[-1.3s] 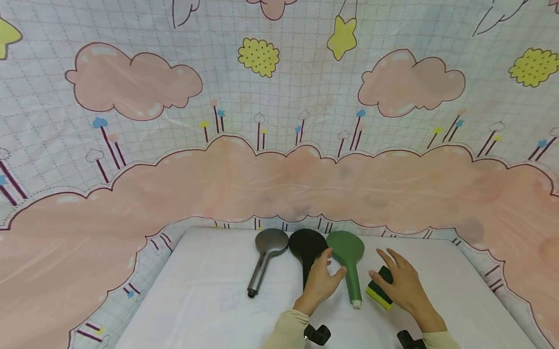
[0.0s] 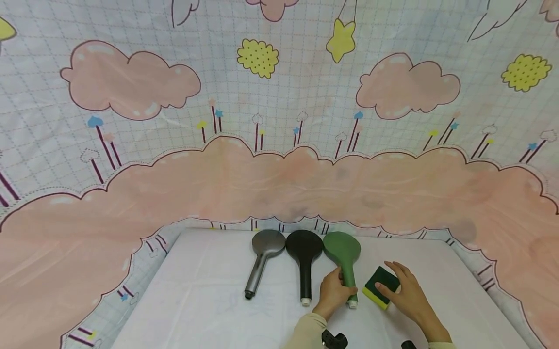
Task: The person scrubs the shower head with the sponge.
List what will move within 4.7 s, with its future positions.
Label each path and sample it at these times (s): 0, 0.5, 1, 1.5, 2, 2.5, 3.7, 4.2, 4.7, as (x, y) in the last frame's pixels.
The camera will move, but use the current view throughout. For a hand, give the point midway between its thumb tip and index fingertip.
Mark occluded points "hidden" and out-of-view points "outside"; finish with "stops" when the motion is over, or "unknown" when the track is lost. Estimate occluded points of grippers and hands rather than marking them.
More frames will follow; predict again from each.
green shower head: (344, 256) (347, 259) (353, 256) (354, 250) (349, 244) (338, 237) (305, 229) (301, 232) (300, 235)
yellow and green sponge: (381, 287) (381, 288) (380, 288) (379, 288) (379, 287) (379, 286) (360, 248) (346, 243) (332, 247)
left hand: (345, 279) (348, 279) (347, 280) (345, 278) (338, 275) (326, 272) (287, 261) (281, 262) (280, 264)
right hand: (374, 273) (372, 276) (368, 282) (365, 286) (366, 286) (367, 283) (347, 251) (334, 245) (321, 254)

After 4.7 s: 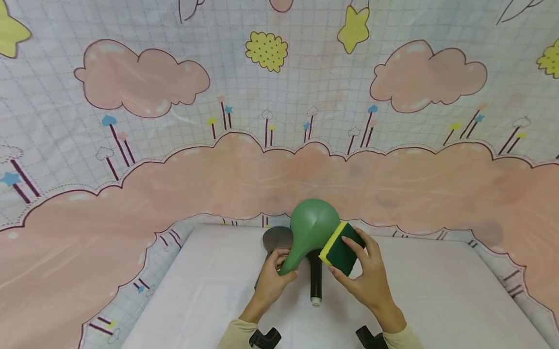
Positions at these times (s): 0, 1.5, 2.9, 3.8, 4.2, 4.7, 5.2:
green shower head: (309, 234) (314, 242) (319, 248) (318, 249) (324, 255) stops
yellow and green sponge: (341, 248) (344, 249) (355, 246) (348, 248) (361, 244) (350, 247) (354, 246)
left hand: (289, 262) (293, 266) (296, 270) (295, 271) (296, 276) stops
right hand: (331, 254) (332, 255) (345, 249) (336, 252) (351, 248) (339, 252) (343, 250)

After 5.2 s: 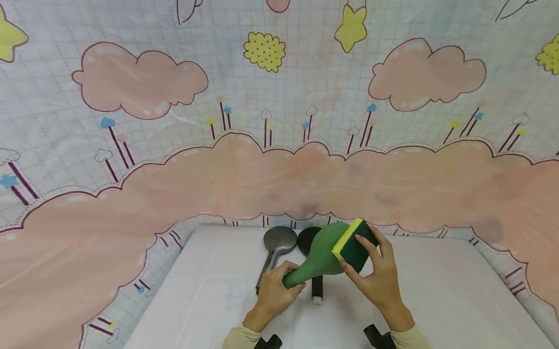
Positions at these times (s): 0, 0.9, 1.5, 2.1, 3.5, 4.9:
green shower head: (323, 256) (321, 262) (326, 264) (315, 256) (314, 243) (314, 241)
yellow and green sponge: (354, 245) (349, 248) (356, 246) (340, 252) (343, 250) (346, 247)
right hand: (343, 249) (338, 253) (344, 250) (330, 258) (331, 256) (337, 254)

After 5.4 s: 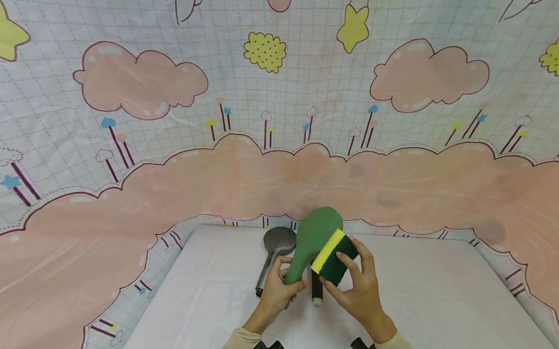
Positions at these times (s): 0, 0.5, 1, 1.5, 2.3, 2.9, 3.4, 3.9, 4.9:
green shower head: (311, 242) (313, 242) (316, 245) (317, 248) (326, 259) (324, 257) (319, 260) (319, 268) (326, 278)
yellow and green sponge: (335, 257) (339, 256) (347, 254) (357, 248) (370, 246) (368, 248) (365, 254) stops
left hand: (296, 270) (294, 271) (293, 273) (291, 274) (294, 278) (294, 274) (288, 273) (285, 276) (290, 282)
right hand: (325, 265) (331, 264) (339, 262) (351, 253) (370, 245) (364, 249) (363, 255) (363, 254) (367, 251)

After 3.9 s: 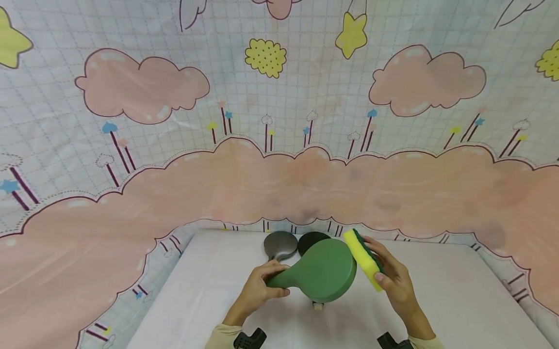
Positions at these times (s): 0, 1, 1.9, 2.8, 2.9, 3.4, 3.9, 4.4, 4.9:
green shower head: (320, 272) (327, 282) (320, 254) (320, 251) (319, 252) (319, 257) (320, 259) (324, 259) (321, 267)
yellow and green sponge: (364, 258) (368, 259) (359, 253) (351, 253) (349, 253) (349, 251) (350, 251) (354, 248) (343, 252)
left hand: (285, 280) (290, 286) (294, 275) (299, 276) (299, 276) (302, 277) (305, 280) (308, 283) (313, 286)
right hand: (364, 258) (367, 255) (350, 259) (342, 264) (341, 265) (341, 264) (342, 264) (346, 259) (336, 265)

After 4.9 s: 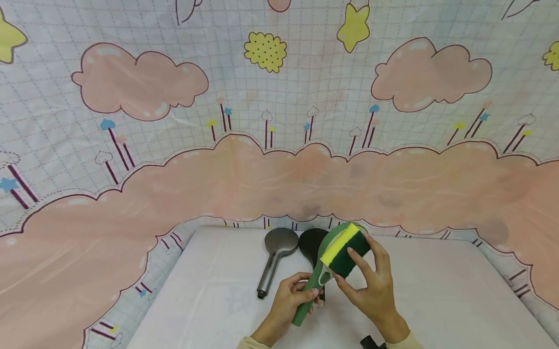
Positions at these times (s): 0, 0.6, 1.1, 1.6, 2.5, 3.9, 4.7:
green shower head: (322, 265) (328, 262) (333, 259) (325, 261) (330, 258) (325, 255) (323, 249)
yellow and green sponge: (344, 250) (355, 246) (369, 241) (349, 248) (362, 244) (356, 245) (354, 247)
right hand: (337, 263) (347, 258) (358, 252) (341, 260) (351, 255) (346, 256) (344, 257)

